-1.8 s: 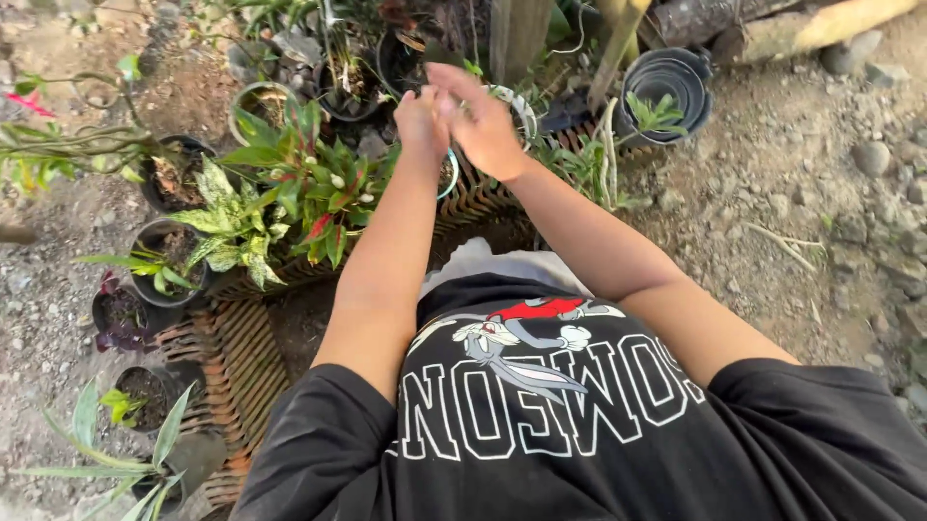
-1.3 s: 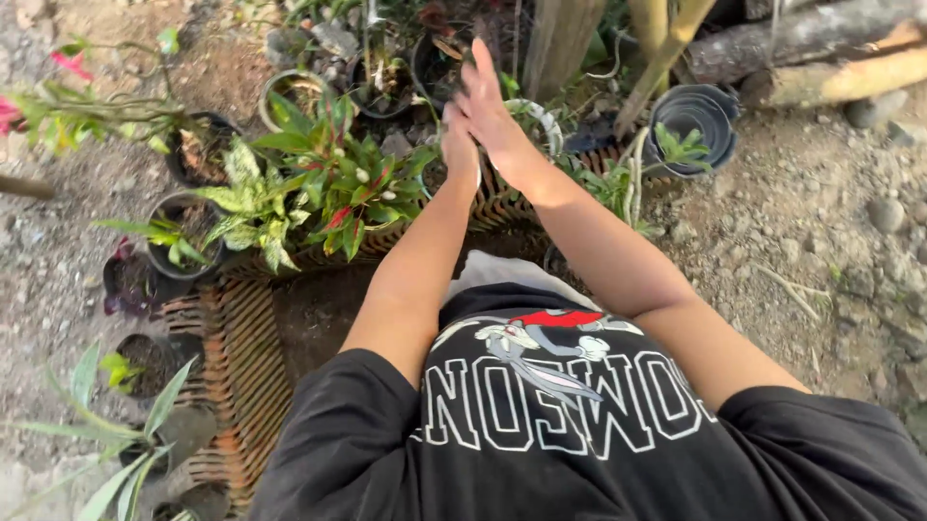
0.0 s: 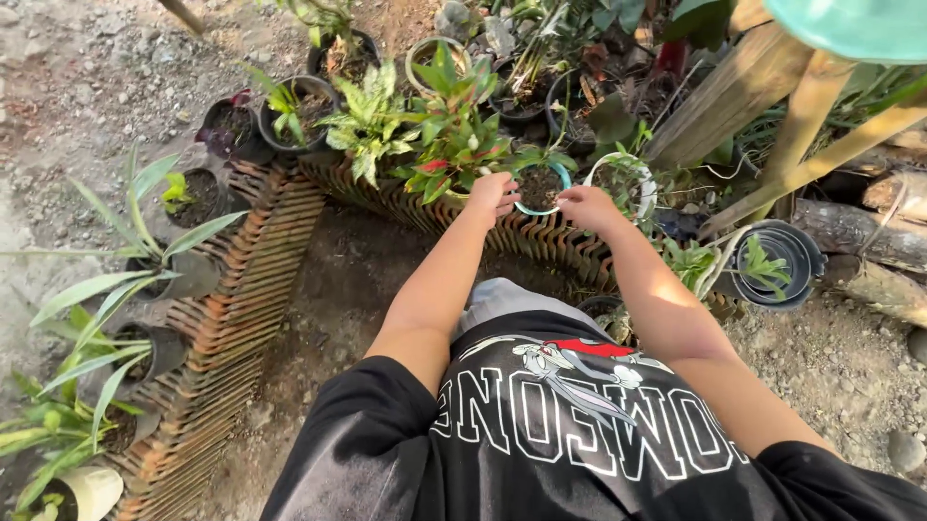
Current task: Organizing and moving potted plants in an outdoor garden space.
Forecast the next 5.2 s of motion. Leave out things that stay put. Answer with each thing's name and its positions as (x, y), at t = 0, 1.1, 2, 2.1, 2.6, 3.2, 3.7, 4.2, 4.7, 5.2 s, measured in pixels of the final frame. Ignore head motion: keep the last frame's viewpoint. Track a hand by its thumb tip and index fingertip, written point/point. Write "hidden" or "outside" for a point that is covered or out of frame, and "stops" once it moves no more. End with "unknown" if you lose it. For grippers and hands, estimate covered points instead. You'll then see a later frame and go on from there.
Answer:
left hand: (505, 173)/(506, 174) (293, 372)/(299, 365) outside outside outside outside outside outside outside outside
right hand: (555, 203)/(556, 197) (331, 368)/(332, 356) (281, 510)/(281, 507) outside outside outside outside outside outside outside

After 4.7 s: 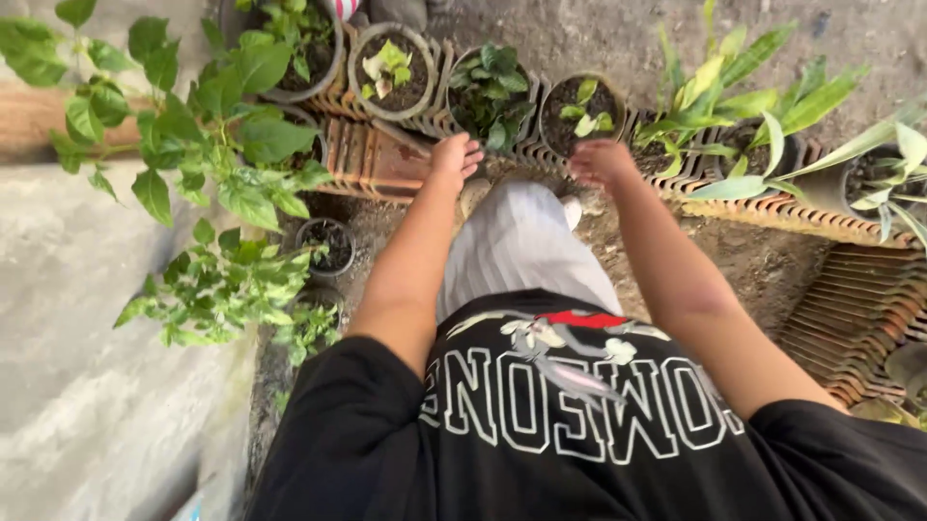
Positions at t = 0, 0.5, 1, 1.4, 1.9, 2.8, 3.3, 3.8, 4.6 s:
gray pot with pale green and pink leaves: (392, 71) (392, 71) (392, 71) (412, 42) (420, 36) (714, 242) (717, 473) outside outside
left hand: (466, 131)/(468, 131) (457, 109)/(462, 111) (443, 85)/(436, 97) (433, 80)/(415, 90) (433, 93)/(419, 92) (646, 201)/(658, 187) (682, 400)/(689, 394) (736, 456)/(744, 453) outside/(830, 515)
right hand: (577, 149)/(572, 147) (530, 79)/(526, 80) (526, 36)/(524, 32) (497, 48)/(490, 43) (507, 55)/(502, 49) (700, 265)/(715, 257) (692, 485)/(708, 490) outside outside

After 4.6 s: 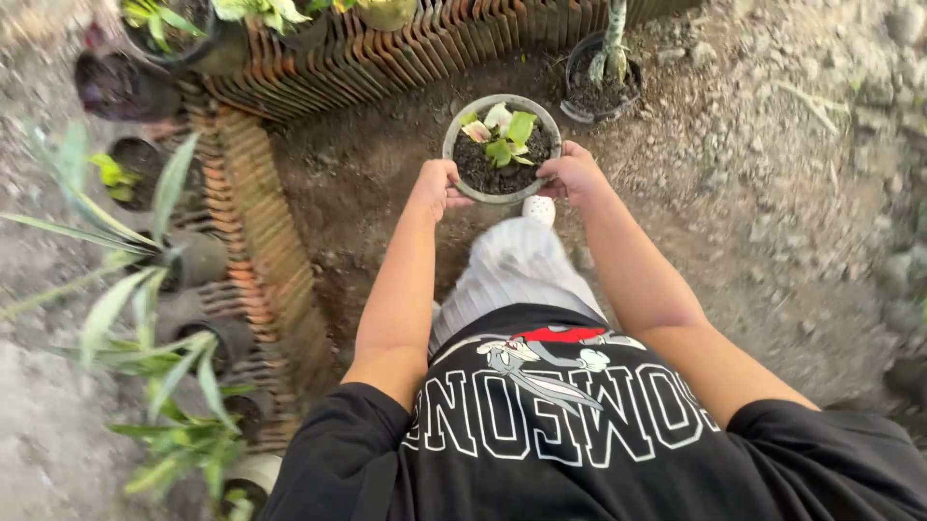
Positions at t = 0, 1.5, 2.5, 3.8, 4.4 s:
gray pot with pale green and pink leaves: (501, 149) (505, 100) (519, 92) stops
left hand: (455, 170)/(464, 172) (483, 126)/(477, 115) (508, 127)/(505, 126) (337, 472)/(334, 476) outside
right hand: (539, 169)/(547, 153) (522, 111)/(527, 102) (533, 104)/(531, 94) (305, 454)/(308, 450) outside

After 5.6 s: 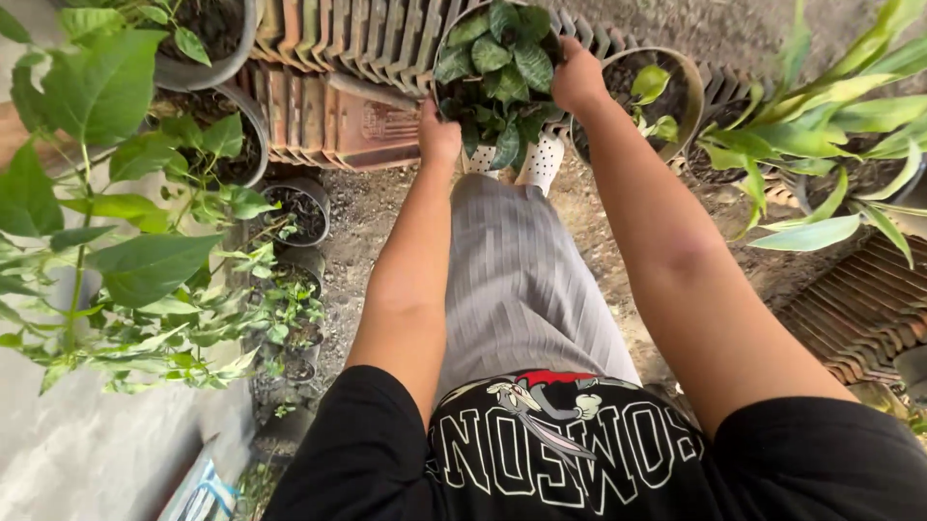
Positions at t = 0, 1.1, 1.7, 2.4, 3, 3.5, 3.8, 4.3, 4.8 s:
pot with dense dark green leaves: (498, 72) (729, 380) outside (790, 484) (779, 358) (767, 346) (776, 356) stops
left hand: (454, 118)/(440, 85) (657, 331)/(674, 305) (755, 513)/(752, 501) (798, 447)/(814, 445) (770, 324)/(779, 317) (758, 311)/(767, 307) (750, 334)/(763, 323) (833, 450)/(829, 440) (832, 482)/(827, 472)
right hand: (560, 64)/(559, 37) (741, 410)/(756, 389) outside (755, 479)/(765, 477) (742, 364)/(747, 362) (729, 349)/(736, 348) (726, 371)/(731, 367) (820, 468)/(828, 455) (845, 519)/(843, 508)

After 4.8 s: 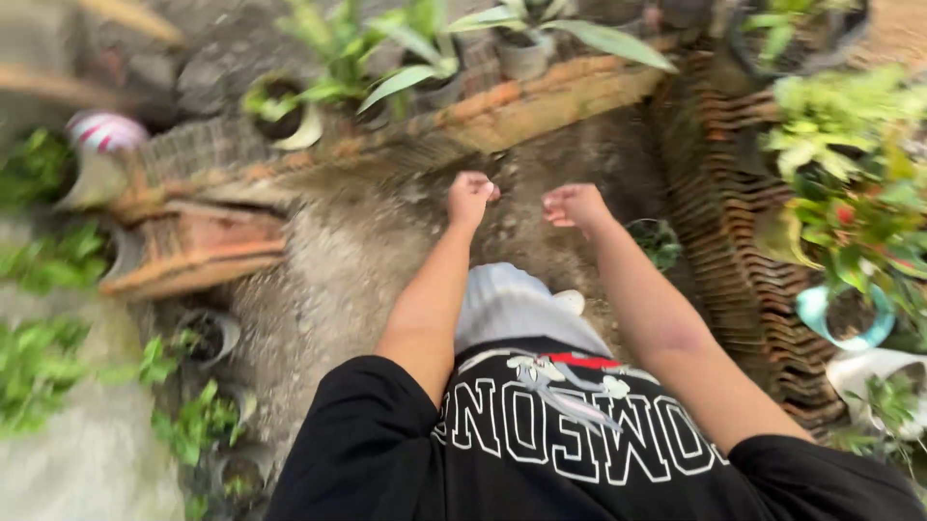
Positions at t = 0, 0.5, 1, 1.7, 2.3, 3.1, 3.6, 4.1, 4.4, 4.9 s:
beige pot with small green seedling: (282, 110) (282, 110) (282, 110) (305, 101) (320, 130) (353, 182) (486, 246) (590, 231) (610, 211) (603, 167)
left hand: (492, 177)/(486, 175) (315, 207)/(312, 206) (259, 172)/(261, 173) (274, 137)/(276, 138) (286, 122)/(298, 134) (319, 156)/(328, 170) (455, 202)/(455, 216) (567, 192)/(558, 199) (585, 179)/(580, 182) (570, 149)/(562, 155)
right hand: (544, 201)/(544, 199) (374, 200)/(373, 194) (299, 131)/(306, 130) (324, 120)/(336, 118) (344, 131)/(347, 124) (375, 200)/(380, 190) (505, 283)/(510, 274) (613, 264)/(612, 258) (640, 229)/(643, 224) (644, 170)/(643, 163)

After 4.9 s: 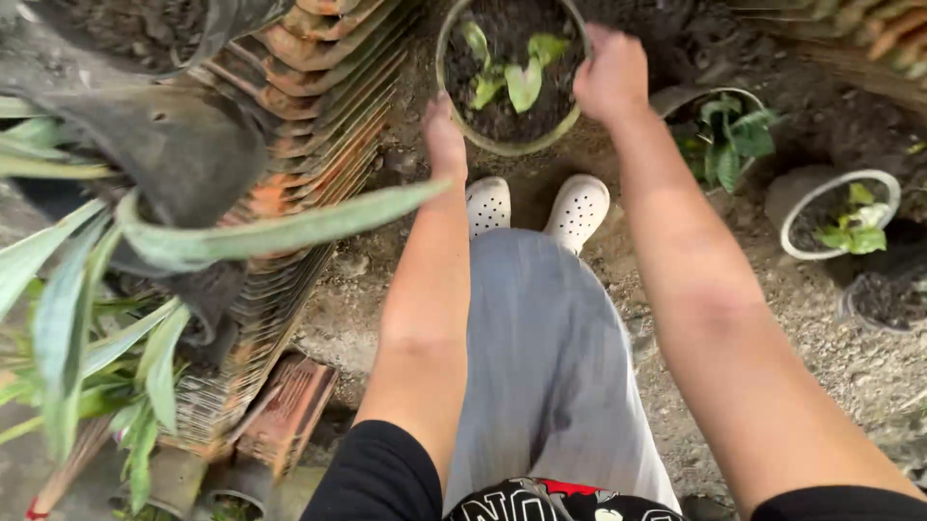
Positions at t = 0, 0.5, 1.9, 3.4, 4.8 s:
pot with dense dark green leaves: (717, 137) (717, 137) (717, 137) (717, 137) (714, 157)
beige pot with small green seedling: (514, 71) (498, 28) (537, 60) (574, 98) (588, 83)
left hand: (438, 92)/(437, 95) (431, 47)/(447, 52) (464, 26)/(460, 38) (513, 79)/(511, 68) (700, 108)/(704, 97)
right hand: (592, 59)/(581, 35) (571, 13)/outside (609, 52)/(606, 48) (616, 124)/(625, 103) (744, 180)/(740, 189)

